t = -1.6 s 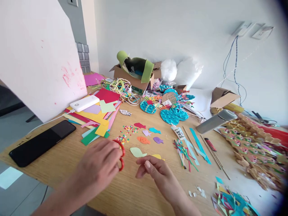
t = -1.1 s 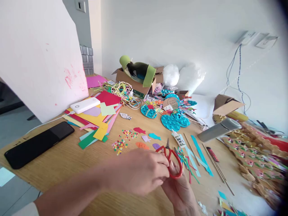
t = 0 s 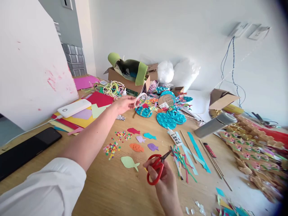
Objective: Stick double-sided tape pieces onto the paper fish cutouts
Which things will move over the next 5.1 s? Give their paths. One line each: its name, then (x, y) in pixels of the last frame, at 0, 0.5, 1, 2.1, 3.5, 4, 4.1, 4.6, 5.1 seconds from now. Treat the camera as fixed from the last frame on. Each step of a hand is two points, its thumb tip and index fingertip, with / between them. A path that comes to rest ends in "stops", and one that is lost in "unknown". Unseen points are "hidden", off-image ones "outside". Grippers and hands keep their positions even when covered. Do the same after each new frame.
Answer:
red-handled scissors: (158, 165) (171, 153) (146, 109) (159, 158) (157, 168) (154, 176) (155, 176) (147, 179) (151, 180)
white double-sided tape roll: (141, 100) (146, 136) (104, 109) (140, 160) (141, 174) (135, 178) (140, 167) (134, 156) (134, 162)
left hand: (136, 101)/(138, 104) (133, 132)/(134, 134) (100, 112)/(101, 113) (133, 156)/(138, 155) (131, 165)/(133, 169) (131, 157)/(135, 155) (131, 151)/(132, 144) (137, 163)/(142, 162) (138, 170)/(140, 172)
right hand: (149, 166)/(151, 164) (157, 155)/(166, 150) (135, 108)/(141, 108) (148, 156)/(154, 155) (149, 162)/(154, 164) (140, 173)/(149, 173) (143, 171)/(151, 173) (140, 175)/(141, 175) (143, 172)/(141, 164)

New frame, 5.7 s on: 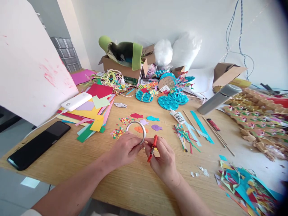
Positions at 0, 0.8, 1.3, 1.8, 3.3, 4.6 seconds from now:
red-handled scissors: (153, 148) (155, 148) (159, 145) (160, 148) (150, 155) (151, 155)
white double-sided tape roll: (136, 133) (137, 134) (140, 141) (139, 143) (133, 136) (132, 138)
left hand: (144, 145)/(144, 148) (145, 146)/(143, 151) (142, 147)/(146, 146) (142, 149)/(145, 139) (138, 135)/(137, 136) (137, 138)/(139, 137)
right hand: (148, 146)/(144, 143) (146, 145)/(148, 145) (151, 142)/(151, 147) (152, 145)/(151, 146) (137, 152)/(147, 160) (137, 152)/(147, 161)

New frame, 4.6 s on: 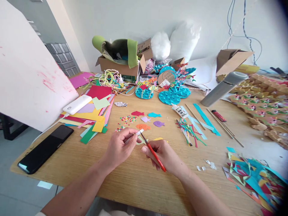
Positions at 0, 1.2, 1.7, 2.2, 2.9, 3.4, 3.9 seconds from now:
red-handled scissors: (153, 152) (151, 147) (147, 150) (149, 157) (148, 146) (169, 140) (169, 140)
white double-sided tape roll: (132, 137) (127, 126) (128, 127) (125, 126) (134, 132) (125, 124) (137, 133)
small white tape piece: (142, 130) (142, 130) (137, 136) hidden hidden hidden hidden
left hand: (137, 136)/(140, 135) (136, 131)/(130, 119) (136, 136)/(133, 121) (134, 132)/(130, 120) (138, 141)/(140, 128) (131, 132)/(127, 117) (141, 142)/(141, 125)
right hand: (139, 150)/(150, 158) (144, 142)/(154, 149) (141, 146)/(152, 150) (139, 151)/(150, 156) (146, 143)/(148, 148) (161, 142)/(164, 145) (164, 144)/(165, 147)

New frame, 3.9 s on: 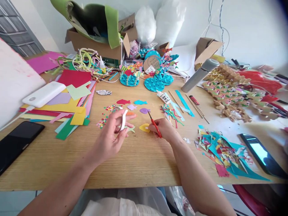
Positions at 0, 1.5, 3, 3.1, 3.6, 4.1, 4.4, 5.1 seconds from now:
white double-sided tape roll: (123, 121) (129, 125) (138, 133) stops
left hand: (128, 130)/(127, 113) (136, 140)/(147, 128) (148, 151)/(153, 137) stops
right hand: (150, 129)/(151, 131) (150, 128)/(153, 131) (149, 128)/(152, 131) (150, 127)/(152, 131) (148, 128)/(151, 131) (148, 125)/(150, 130) (149, 124)/(150, 129) (147, 123)/(153, 128)

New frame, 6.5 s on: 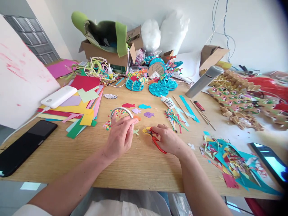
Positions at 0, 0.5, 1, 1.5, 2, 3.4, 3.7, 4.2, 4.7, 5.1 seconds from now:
red-handled scissors: (155, 139) (160, 133) (147, 122) (137, 121) (137, 116) (136, 127) (135, 126) (134, 126) (135, 126) (137, 123)
white double-sided tape roll: (122, 117) (122, 116) (123, 117) (120, 118) (119, 117) (116, 118) (114, 119) (115, 119) (116, 118) (114, 113)
small white tape piece: hidden hidden hidden hidden hidden (120, 110) (122, 110) (123, 111) (125, 110) (128, 109)
left hand: (132, 127)/(138, 122) (132, 124)/(137, 120) (133, 123)/(136, 120) (133, 121)/(133, 118) (131, 121)/(132, 119) (120, 110)/(117, 113) (122, 111)/(119, 114) (123, 113)/(120, 115) (123, 112)/(120, 114) (117, 106)/(112, 100)
right hand: (156, 137)/(153, 136) (152, 130)/(153, 131) (136, 118)/(138, 117) (140, 120)/(136, 124) (133, 117)/(135, 116) (121, 124)/(135, 131) (119, 124)/(134, 132) (120, 123)/(134, 134) (123, 123)/(136, 129) (128, 121)/(141, 123)

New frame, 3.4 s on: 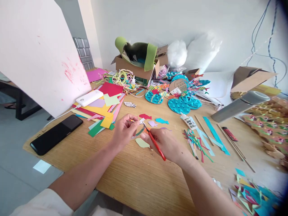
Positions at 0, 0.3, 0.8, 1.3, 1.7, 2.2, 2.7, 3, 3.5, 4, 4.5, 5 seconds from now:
red-handled scissors: (154, 142) (153, 140) (153, 140) (153, 139) (154, 136) (151, 144) (157, 143) (158, 133) (155, 138) (156, 141) (156, 143) (155, 143)
white double-sided tape roll: (136, 128) (134, 128) (135, 128) (136, 127) (134, 122) (133, 120) (131, 118) (134, 122) (138, 124) (129, 129) (124, 128) (125, 126)
small white tape piece: (142, 121) (143, 121) (144, 122) (144, 122) (147, 121) (141, 130) (141, 125) (145, 130) hidden hidden hidden hidden
left hand: (142, 121)/(138, 122) (144, 122)/(139, 124) (144, 124)/(140, 125) (144, 123)/(140, 125) (140, 117)/(134, 109) (142, 127)/(139, 113) (143, 123)/(137, 111) (147, 127)/(142, 115) (147, 131)/(147, 118) (134, 112)/(138, 103) (143, 142)/(145, 139) (142, 139)/(145, 139)
right hand: (140, 134)/(152, 145) (139, 134)/(150, 146) (139, 133)/(150, 148) (141, 134)/(152, 143) (146, 133)/(158, 138) (142, 142)/(156, 142) (148, 139)/(155, 143) (149, 130)/(149, 132) (151, 135)/(154, 139) (149, 141)/(149, 145) (148, 141)/(148, 145) (148, 141)/(147, 144)

